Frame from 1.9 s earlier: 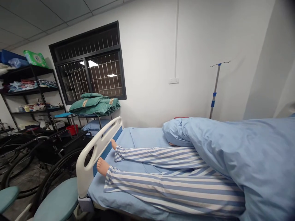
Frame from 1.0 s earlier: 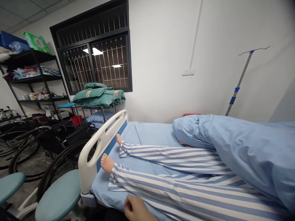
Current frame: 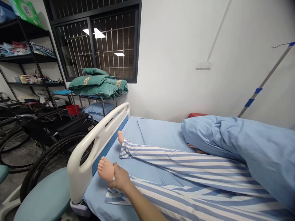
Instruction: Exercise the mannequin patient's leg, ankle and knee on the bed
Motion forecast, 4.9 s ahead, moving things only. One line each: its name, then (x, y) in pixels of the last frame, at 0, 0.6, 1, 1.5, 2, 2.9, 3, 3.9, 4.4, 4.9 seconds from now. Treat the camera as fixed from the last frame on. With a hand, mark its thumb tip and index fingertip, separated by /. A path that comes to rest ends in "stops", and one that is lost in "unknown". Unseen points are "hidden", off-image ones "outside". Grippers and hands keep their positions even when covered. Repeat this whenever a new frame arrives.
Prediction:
mannequin leg in striped pajamas: (177, 203) (182, 205) (185, 205) (186, 207) (187, 207) (186, 207) (186, 207) (185, 206) (187, 211) (185, 211)
left hand: (108, 159)/(108, 158) (109, 179)/(103, 178) (116, 174)/(115, 172) (117, 177)/(115, 173) (116, 178)/(113, 173) unknown
right hand: (111, 188)/(114, 170) (113, 191)/(117, 172) (116, 185)/(117, 173) (116, 182)/(118, 173) (115, 183)/(117, 174) (113, 186)/(116, 174) (113, 186)/(116, 174) (114, 186)/(115, 174) (112, 186)/(116, 173) (112, 184)/(115, 173)

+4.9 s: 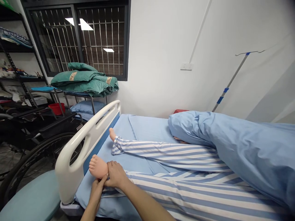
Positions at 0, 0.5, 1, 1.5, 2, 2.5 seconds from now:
mannequin leg in striped pajamas: (171, 193) (169, 190) (156, 189) (143, 187) (167, 185) (178, 190)
right hand: (106, 179)/(108, 169) (106, 180)/(108, 169) (110, 137)/(109, 132) (118, 152)/(119, 144) (118, 161)/(117, 152) (114, 160)/(113, 149)

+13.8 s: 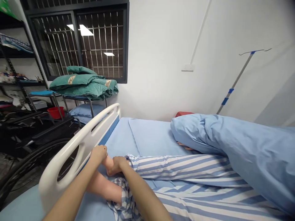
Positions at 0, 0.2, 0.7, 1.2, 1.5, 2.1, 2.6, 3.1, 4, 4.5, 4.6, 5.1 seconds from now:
mannequin leg in striped pajamas: (177, 206) (177, 206) (177, 206) (177, 206) (177, 206) (177, 206) (178, 214) (187, 220) outside outside (185, 217) (184, 216)
left hand: (106, 151)/(106, 151) (108, 150)/(107, 152) (105, 151)/(106, 153) (103, 151)/(103, 153) (107, 152)/(106, 154) (109, 153)/(108, 155) (96, 164)/(95, 159) (96, 166)/(93, 168) (91, 171)/(89, 170) (95, 167)/(92, 169) (99, 168)/(94, 170) (105, 168)/(99, 171)

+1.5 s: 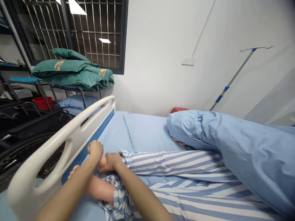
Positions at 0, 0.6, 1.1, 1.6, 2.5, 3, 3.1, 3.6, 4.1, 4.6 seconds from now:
mannequin leg in striped pajamas: (177, 207) (177, 207) (174, 219) outside outside outside (179, 218) (178, 215) outside outside
left hand: (99, 148)/(97, 150) (100, 149)/(100, 151) (84, 163)/(84, 157) (84, 165)/(81, 166) (77, 172)/(76, 169) (82, 167)/(79, 168) (88, 167)/(82, 169) (95, 167)/(88, 170) (76, 171)/(73, 175) (83, 166)/(81, 168)

